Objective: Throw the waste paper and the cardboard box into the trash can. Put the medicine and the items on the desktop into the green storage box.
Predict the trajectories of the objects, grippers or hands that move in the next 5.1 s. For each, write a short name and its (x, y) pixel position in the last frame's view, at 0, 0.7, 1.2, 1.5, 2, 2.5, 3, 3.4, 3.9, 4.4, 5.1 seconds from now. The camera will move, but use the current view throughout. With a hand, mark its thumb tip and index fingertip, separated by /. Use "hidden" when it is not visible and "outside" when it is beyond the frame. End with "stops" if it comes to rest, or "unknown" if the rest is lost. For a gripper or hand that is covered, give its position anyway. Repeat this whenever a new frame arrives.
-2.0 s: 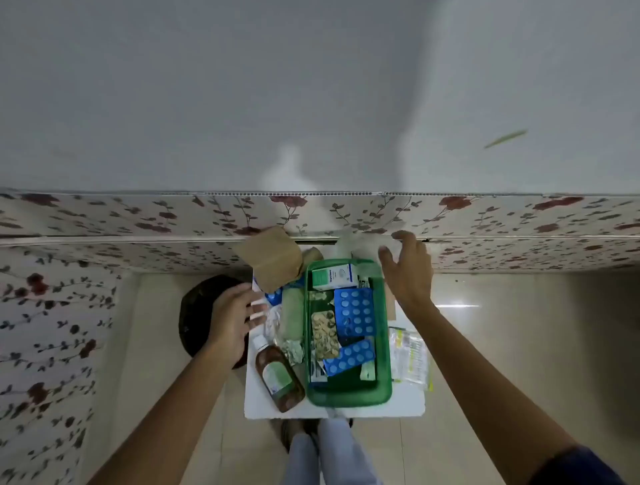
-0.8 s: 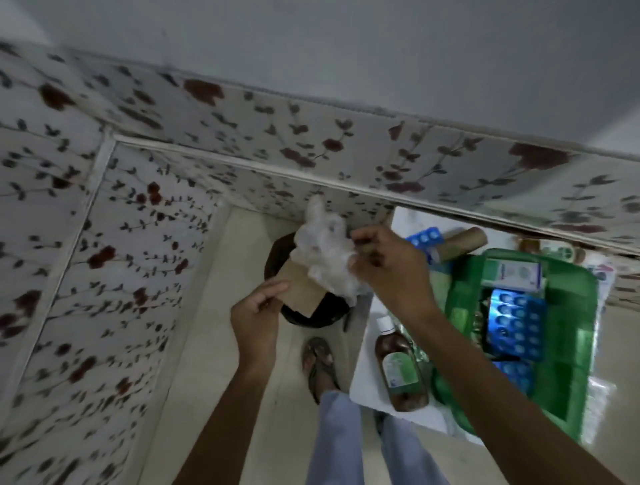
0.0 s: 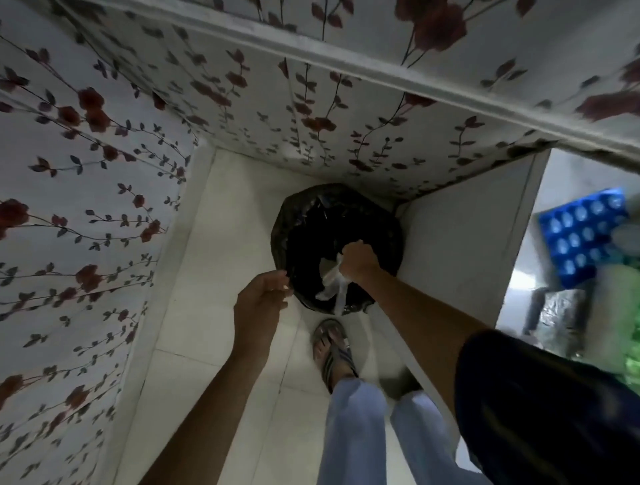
brown syrup bottle with white cap: (558, 422) (558, 422) (556, 426) (535, 421) (632, 484) outside outside outside stops
white gauze roll: (624, 318) (624, 318) (624, 318) (624, 318) (624, 318) (624, 318) (624, 318) (635, 313) outside outside outside
left hand: (279, 293)/(289, 274) (377, 327)/(388, 308) (593, 406)/(499, 400) (566, 401)/(489, 389) outside/(585, 412) outside outside outside (637, 324)/(581, 295) outside outside
right hand: (345, 261)/(348, 255) (427, 297)/(402, 278) outside outside outside outside outside outside outside outside outside

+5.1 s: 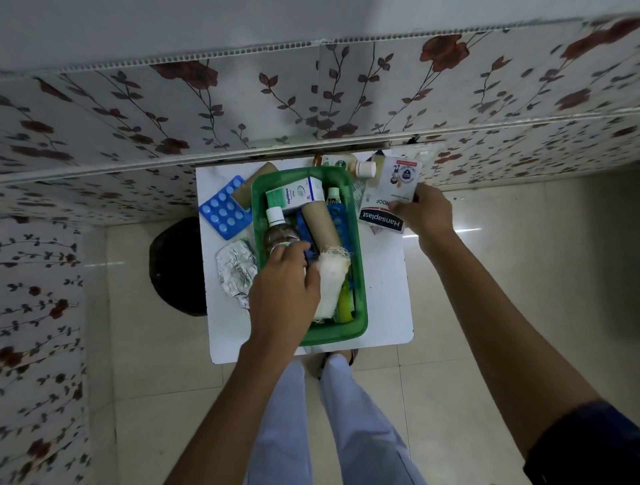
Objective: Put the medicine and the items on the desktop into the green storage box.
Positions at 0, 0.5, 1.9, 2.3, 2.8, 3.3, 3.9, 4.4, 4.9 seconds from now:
white gauze roll: (329, 283) (328, 283) (294, 308) (294, 308) (294, 308) (294, 308) hidden hidden hidden
Hansaplast plaster packet: (391, 195) (404, 240) (294, 276) (293, 302) (273, 304) stops
white and dark blue packet: (372, 224) (372, 224) (295, 235) (295, 256) (290, 240) stops
silver foil pill strips: (236, 271) (236, 271) (236, 271) (236, 271) (247, 281) (213, 266) (291, 298) (302, 291) (305, 293)
small Dettol bottle: (342, 165) (342, 165) (342, 165) (342, 165) (342, 165) (350, 158) (342, 252) (343, 273) (343, 293)
left hand: (313, 257)/(305, 237) (315, 242)/(317, 232) (288, 252)/(281, 237) (212, 263)/(223, 253) (251, 273)/(229, 253) (202, 238)/(189, 232) (295, 268)/(286, 250) (306, 306)/(291, 249) (311, 270)/(289, 239)
right hand: (392, 205)/(395, 195) (410, 255)/(407, 235) (305, 258)/(312, 187) (321, 270)/(305, 235) (315, 227)/(311, 197) (368, 177)/(374, 166) (341, 268)/(360, 256) (338, 280)/(346, 244) (337, 252)/(349, 232)

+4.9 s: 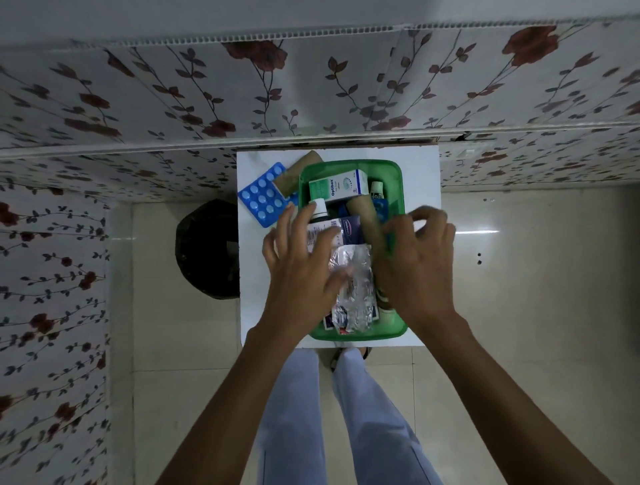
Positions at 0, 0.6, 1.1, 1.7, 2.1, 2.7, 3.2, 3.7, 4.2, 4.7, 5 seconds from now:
silver foil pill strips: (353, 287) (353, 287) (353, 287) (353, 287) (353, 287) (353, 287) (353, 287) (353, 287) (330, 284) stops
tan bandage roll: (296, 172) (284, 178) (261, 134) (375, 196) (377, 196) (378, 207) (381, 202) stops
blue pill blister pack: (266, 194) (267, 196) (268, 194) (272, 197) (258, 198) (325, 217) (331, 213) (330, 219) (315, 221) stops
green plastic storage box: (352, 249) (352, 249) (352, 249) (352, 249) (352, 249) (352, 249) (352, 249) (352, 249) (352, 249) (340, 246) (280, 235)
left hand: (355, 264)/(332, 231) (259, 212)/(239, 206) (269, 204)/(239, 189) (280, 216)/(244, 192) (247, 197)/(248, 215) (334, 219)/(306, 199) (307, 239)/(297, 208) (296, 242)/(296, 218) (307, 259)/(302, 222) (286, 272)/(291, 234) (234, 269)/(233, 226)
right hand: (380, 248)/(395, 229) (278, 150)/(276, 144) (258, 152)/(261, 125) (366, 190)/(384, 153) (375, 196)/(387, 190) (390, 215)/(384, 206) (340, 239)/(331, 219) (359, 230)/(351, 208) (355, 317)/(333, 265) (438, 233)/(429, 216) (375, 253)/(389, 231)

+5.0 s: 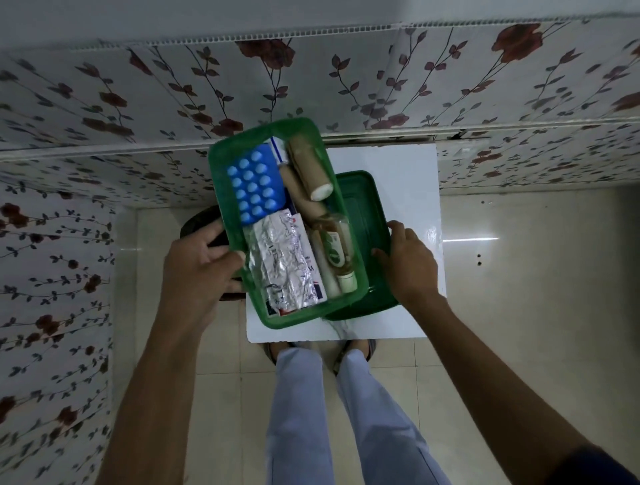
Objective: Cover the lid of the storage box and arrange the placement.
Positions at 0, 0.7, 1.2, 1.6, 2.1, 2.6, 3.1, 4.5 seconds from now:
green plastic storage box: (288, 222) (344, 238) (343, 240) (343, 242) (348, 240) (344, 239) (354, 252) (360, 253)
green lid with yellow label: (362, 243) (377, 193) (368, 230) (350, 228) (348, 235) (343, 234) (354, 248) (360, 249)
left hand: (244, 257)/(243, 216) (305, 258)/(307, 224) (298, 252)/(305, 228) (292, 232)/(286, 209) (324, 220)/(317, 215) (313, 226)/(311, 219) (323, 235)/(322, 223) (323, 218)/(319, 208)
right hand: (378, 247)/(391, 225) (372, 237)/(394, 197) (386, 220)/(404, 183) (373, 222)/(401, 198) (372, 227)/(398, 192) (371, 230)/(397, 193) (378, 248)/(405, 215) (395, 206)/(395, 194)

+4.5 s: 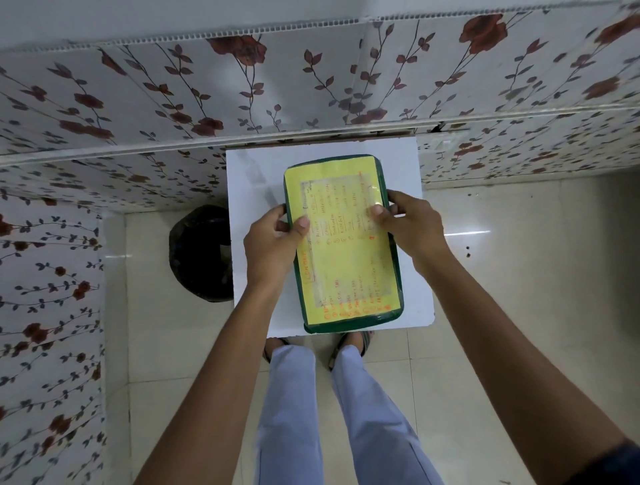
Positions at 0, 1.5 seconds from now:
left hand: (305, 213)/(301, 203) (328, 301)/(304, 256)
right hand: (376, 198)/(376, 187) (371, 295)/(385, 248)

